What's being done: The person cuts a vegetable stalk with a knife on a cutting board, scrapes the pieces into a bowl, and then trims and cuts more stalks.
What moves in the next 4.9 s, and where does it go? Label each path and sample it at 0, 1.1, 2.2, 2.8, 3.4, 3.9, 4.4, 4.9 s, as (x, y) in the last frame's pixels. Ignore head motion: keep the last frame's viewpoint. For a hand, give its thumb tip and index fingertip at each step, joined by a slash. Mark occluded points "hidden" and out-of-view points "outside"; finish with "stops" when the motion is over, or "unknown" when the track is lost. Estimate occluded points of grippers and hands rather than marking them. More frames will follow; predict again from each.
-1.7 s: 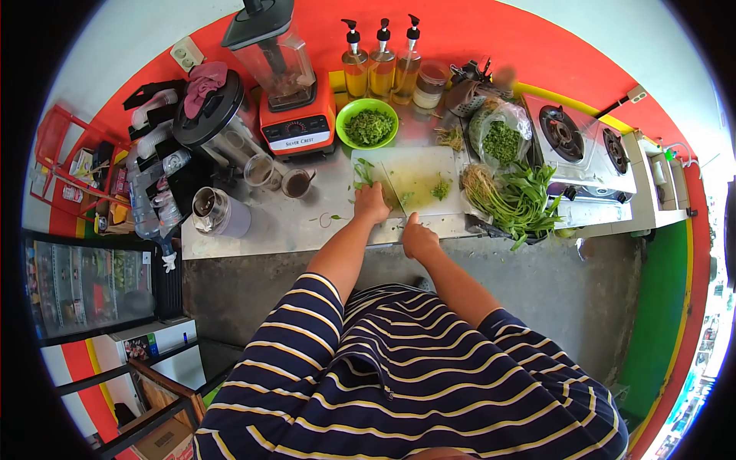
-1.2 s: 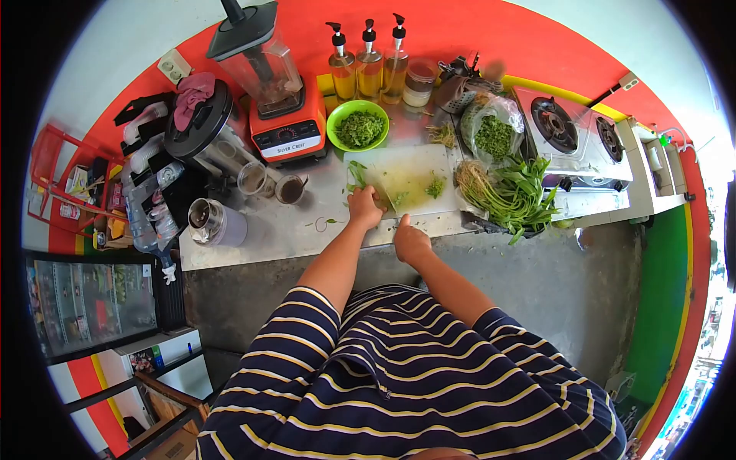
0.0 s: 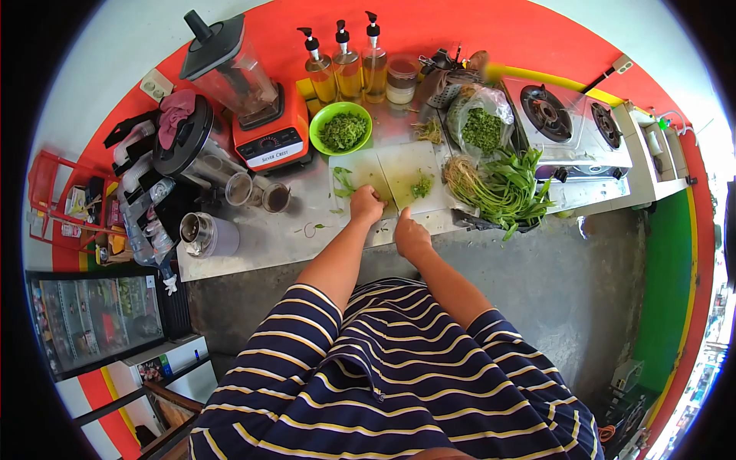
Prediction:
kitchen knife: (391, 192) (383, 186) (393, 194) (387, 196) (387, 191) (388, 195) (385, 209) (412, 196)
small bunch of green stalks: (378, 199) (378, 199) (377, 201) (376, 199) (375, 199) (376, 201) (344, 204) hidden
left hand: (385, 200)/(376, 195) (386, 201)/(377, 197) (386, 205)/(378, 196) (386, 206)/(376, 197) (385, 206)/(376, 198) (383, 201)/(377, 198) (349, 201)/(344, 196) (357, 196)/(354, 192)
right hand: (403, 232)/(410, 215) (398, 222)/(403, 204) (409, 230)/(415, 214) (407, 241)/(410, 213) (406, 239)/(410, 217) (404, 236)/(412, 216) (411, 242)/(411, 230) (422, 233)/(431, 225)

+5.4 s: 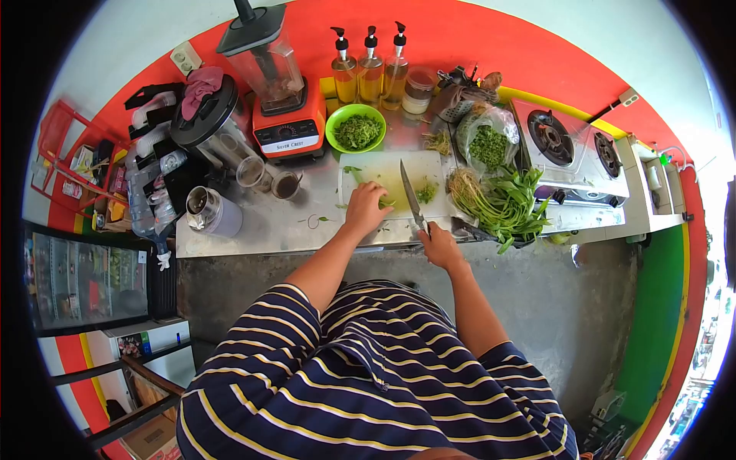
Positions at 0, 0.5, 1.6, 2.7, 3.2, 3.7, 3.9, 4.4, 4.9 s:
kitchen knife: (413, 199) (396, 203) (389, 189) (386, 195) stops
left hand: (390, 204)/(385, 195) (387, 207)/(387, 205) (386, 204)/(385, 202) (380, 208)/(383, 206) stops
right hand: (420, 231)/(428, 230) (406, 234)/(413, 229) (401, 218)/(407, 211) (397, 228)/(401, 218) (395, 234)/(401, 224) (391, 233)/(399, 224) (393, 222)/(399, 213) (393, 232)/(399, 224) (392, 237)/(398, 228)

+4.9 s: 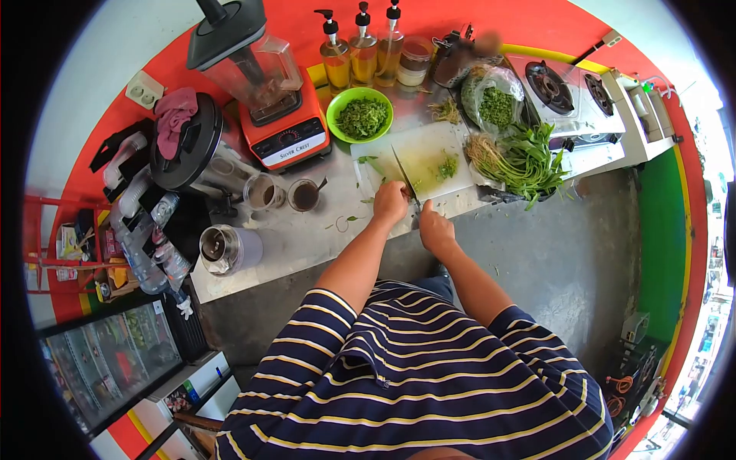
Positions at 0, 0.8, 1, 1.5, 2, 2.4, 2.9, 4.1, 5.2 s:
kitchen knife: (408, 179) (407, 178) (429, 166) (426, 168) (419, 173) stops
leafy green sprigs: (406, 192) (404, 194) (404, 192) (423, 180) (424, 182) (422, 183) (419, 182) stops
left hand: (403, 193)/(407, 193) (406, 194)/(406, 192) (409, 193)/(408, 191) (427, 182)/(425, 180) (425, 183)/(426, 181) (421, 183)/(423, 180) (416, 183)/(417, 181) (417, 187)/(417, 184) (415, 192)/(416, 188)
right hand: (428, 220)/(430, 209) (431, 216)/(432, 198) (452, 204)/(452, 186) (445, 203)/(448, 191) (440, 205)/(443, 196) (440, 206)/(442, 196) (435, 203)/(437, 192) stops

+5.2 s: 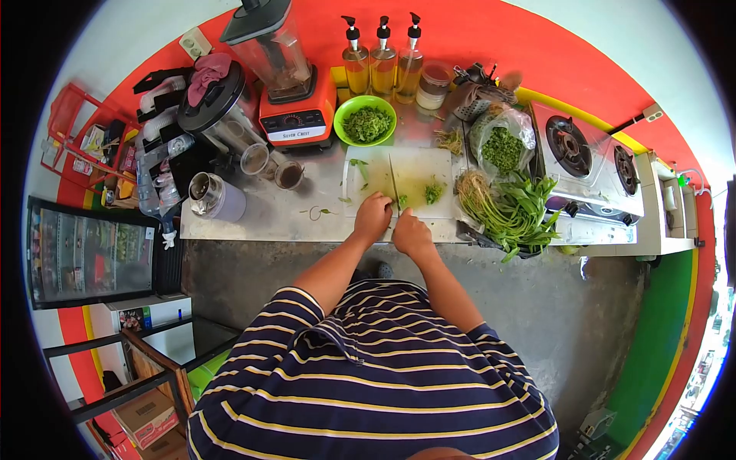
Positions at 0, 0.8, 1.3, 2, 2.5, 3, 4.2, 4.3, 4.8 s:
kitchen knife: (396, 189) (393, 194) (390, 196) (388, 198) (387, 195) (393, 191) (420, 211) (419, 214) (420, 198)
leafy green sprigs: (392, 201) (390, 204) (386, 204) (382, 201) (381, 205) (371, 204) hidden hidden hidden
green leaf with stem: (359, 164) (359, 164) (359, 164) (359, 164) (359, 164) (359, 164) (365, 171) (367, 175) (385, 198)
left hand: (388, 205)/(391, 202) (387, 208)/(389, 205) (384, 204)/(384, 201) (382, 203)/(382, 200) (381, 206)/(382, 202) (372, 203)/(373, 196) (366, 172)/(368, 161) (367, 176)/(369, 168) (384, 200)/(383, 188)
right hand: (401, 224)/(410, 215) (400, 227)/(407, 219) (396, 233)/(404, 222) (395, 237)/(402, 229) (395, 229)/(402, 222) (396, 225)/(405, 216) (432, 244)/(438, 235) (432, 245)/(439, 235) (420, 232)/(429, 227)

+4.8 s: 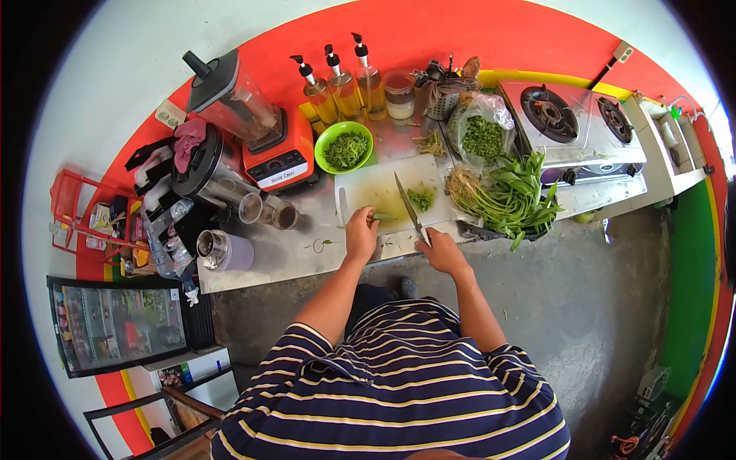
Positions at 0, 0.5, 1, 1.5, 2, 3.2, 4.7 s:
kitchen knife: (411, 208) (409, 210) (417, 213) (401, 207) (400, 207) (392, 214) (387, 197)
left hand: (378, 218)/(374, 207) (359, 217)/(358, 209) (376, 212)/(373, 208) (367, 214)/(363, 214) (381, 211)/(381, 206) (385, 208)/(386, 205) (386, 207)/(386, 206)
right hand: (418, 241)/(427, 234) (419, 241)/(427, 241) (436, 243)/(441, 234) (419, 234)/(425, 228) (412, 236)/(421, 229) (390, 245)/(396, 241) (401, 229)/(406, 224)

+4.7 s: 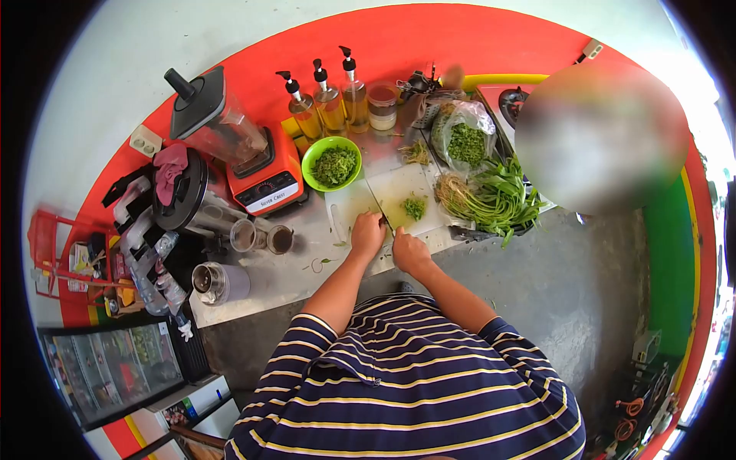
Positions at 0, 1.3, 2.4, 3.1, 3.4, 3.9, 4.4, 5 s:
kitchen knife: (382, 210) (381, 221) (378, 221) (377, 216) (375, 218) (373, 215) (374, 222) (372, 223)
green leaf with stem: (382, 221) (377, 227) (376, 228) (378, 231) stops
left hand: (382, 220)/(381, 219) (378, 227)/(377, 219) (376, 229)/(374, 224) (377, 232)/(376, 226) (373, 233)/(372, 228) stops

